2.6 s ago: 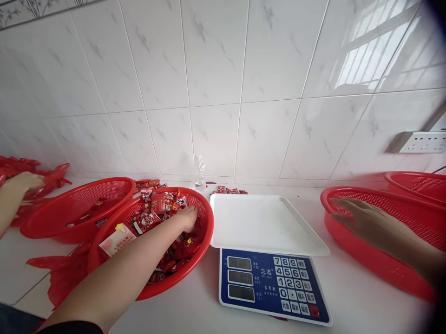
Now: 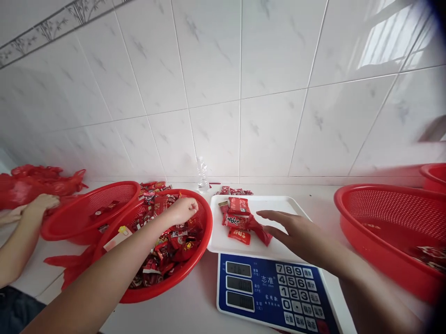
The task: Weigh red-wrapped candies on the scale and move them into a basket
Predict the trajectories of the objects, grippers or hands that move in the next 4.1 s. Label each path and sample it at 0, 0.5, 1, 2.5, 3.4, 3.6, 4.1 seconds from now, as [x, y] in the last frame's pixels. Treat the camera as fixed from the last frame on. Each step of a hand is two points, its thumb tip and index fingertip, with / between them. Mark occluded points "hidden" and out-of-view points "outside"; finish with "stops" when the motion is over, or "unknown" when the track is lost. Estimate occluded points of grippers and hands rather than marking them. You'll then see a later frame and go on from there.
handful of red-wrapped candies: [237, 213] [244, 214] [249, 217] [248, 218] [148, 174] [115, 182] hidden
left hand: [194, 211]/[196, 214] [247, 223]/[242, 202] [241, 222]/[248, 216] [245, 223]/[254, 214] [152, 179]/[150, 172] [119, 186]/[118, 179] [199, 210]/[205, 206]
right hand: [267, 225]/[257, 214] [269, 232]/[260, 225] [267, 227]/[256, 221] [264, 228]/[261, 229] [264, 228]/[260, 224] [261, 228]/[258, 224] [262, 231]/[256, 224]

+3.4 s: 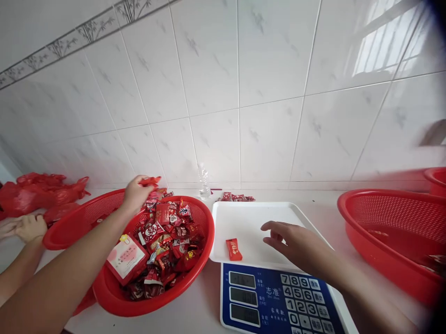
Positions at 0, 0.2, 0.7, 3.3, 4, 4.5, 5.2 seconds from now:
handful of red-wrapped candies: [150, 182] [117, 190] hidden hidden hidden hidden hidden
large red packet with gold print: hidden hidden hidden hidden [233, 230] [254, 246] [254, 246]
left hand: [154, 186]/[152, 179] [121, 194]/[121, 186] [200, 218]/[206, 214] unknown
right hand: [267, 236]/[262, 232] [264, 236]/[261, 232] [264, 239]/[258, 232] [267, 246]/[255, 236] [270, 243]/[260, 231] [264, 247]/[251, 233] [270, 244]/[256, 228]

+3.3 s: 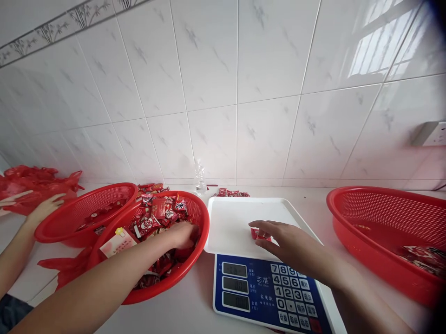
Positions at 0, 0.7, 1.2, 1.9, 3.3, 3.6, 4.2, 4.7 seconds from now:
small red wrapped candy: [261, 235] [259, 234] [256, 231] [262, 233] [261, 227] [260, 225] [260, 224] hidden
large red packet with gold print: hidden [227, 222] [242, 234] stops
right hand: [259, 238]/[249, 229] [262, 235]/[253, 224] [256, 239]/[244, 226] [262, 236]/[250, 221] [263, 227]/[253, 216] [264, 227]/[254, 216] [265, 228]/[254, 218] [274, 203]/[271, 188]

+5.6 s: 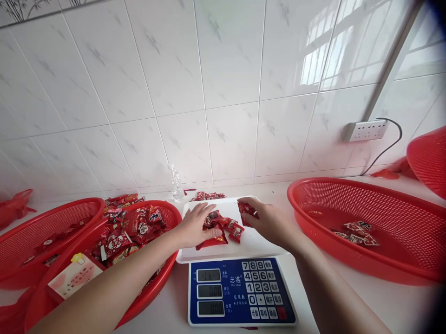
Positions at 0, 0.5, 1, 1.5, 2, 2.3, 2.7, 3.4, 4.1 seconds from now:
large red packet with gold print: [212, 238] [212, 238] [212, 238] [212, 238] [212, 238] [212, 238] [212, 238] [212, 238] [199, 234]
dark red square candy packet: [246, 209] [238, 212] [203, 233] [175, 219] [184, 223] [179, 219] [174, 215] [170, 211] [165, 211]
small red and white candy: hidden hidden hidden [228, 229] [187, 238] [179, 229] [176, 226] [177, 220] [171, 219]
left hand: [221, 230]/[215, 205] [198, 219]/[200, 209] [212, 233]/[219, 233] [176, 208]/[178, 204] [193, 218]/[195, 214] [185, 210]/[187, 205] [183, 208]/[183, 207] [177, 204]/[182, 205] [174, 204]/[179, 204]
right hand: [246, 213]/[238, 204] [234, 215]/[228, 206] [211, 242]/[204, 212] [231, 233]/[222, 231] [200, 226]/[197, 224] [199, 227]/[192, 228] [181, 264]/[182, 254] [192, 226]/[191, 215] [194, 252]/[187, 229]

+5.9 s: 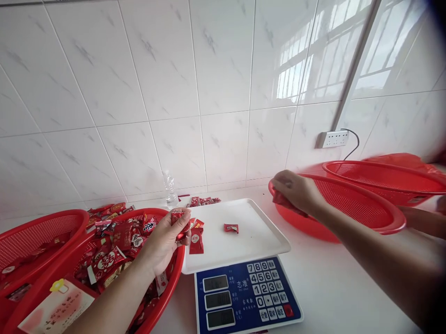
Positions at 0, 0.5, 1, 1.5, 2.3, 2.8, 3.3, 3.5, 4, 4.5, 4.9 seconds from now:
dark red square candy packet: [178, 220] [180, 221] [178, 218] [190, 221] [217, 238] [217, 238] [217, 238] [217, 238] [217, 238] [217, 238] hidden
small red and white candy: [181, 235] [182, 234] [184, 227] [206, 230] [232, 234] [232, 234] [232, 234] [232, 234] [232, 234] hidden hidden
few small red candies: [197, 238] [197, 238] [193, 241] [251, 194] hidden hidden hidden hidden hidden hidden hidden
handful of orange-red candies: hidden hidden hidden hidden hidden hidden hidden [160, 247] [185, 224] [214, 232] [220, 239]
left hand: [190, 213]/[189, 213] [191, 214]/[190, 214] [188, 212]/[188, 214] [204, 220]/[199, 216] [167, 260]/[168, 244] unknown
right hand: [273, 182]/[274, 184] [268, 199]/[266, 192] [189, 251]/[186, 231] [246, 197]/[247, 189] [223, 263]/[214, 248] [230, 276]/[218, 270] [234, 275]/[222, 270] [235, 272]/[223, 267] [240, 261]/[230, 256] [238, 248]/[235, 229] [236, 256]/[229, 241]

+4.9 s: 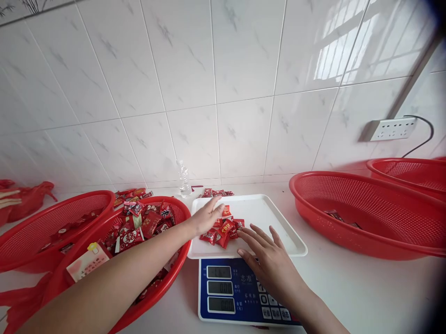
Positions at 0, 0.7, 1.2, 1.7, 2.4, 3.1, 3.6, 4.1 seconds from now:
orange-red wrapped candy: hidden [214, 209] [220, 229] [206, 207] hidden hidden hidden hidden
orange-red wrapped candy: hidden hidden hidden hidden [241, 239] [244, 239] [232, 243] [233, 246]
left hand: [226, 207]/[224, 199] [219, 212]/[223, 206] [224, 234]/[227, 231] [211, 210]/[209, 220] [206, 230]/[209, 236] [240, 246]/[245, 241] [211, 245]/[217, 226] [208, 244]/[213, 224]
right hand: [241, 250]/[236, 234] [245, 244]/[240, 232] [242, 248]/[238, 234] [244, 246]/[239, 233] [247, 245]/[242, 240] [252, 244]/[245, 239] [248, 244]/[239, 233] [398, 246]/[395, 222]

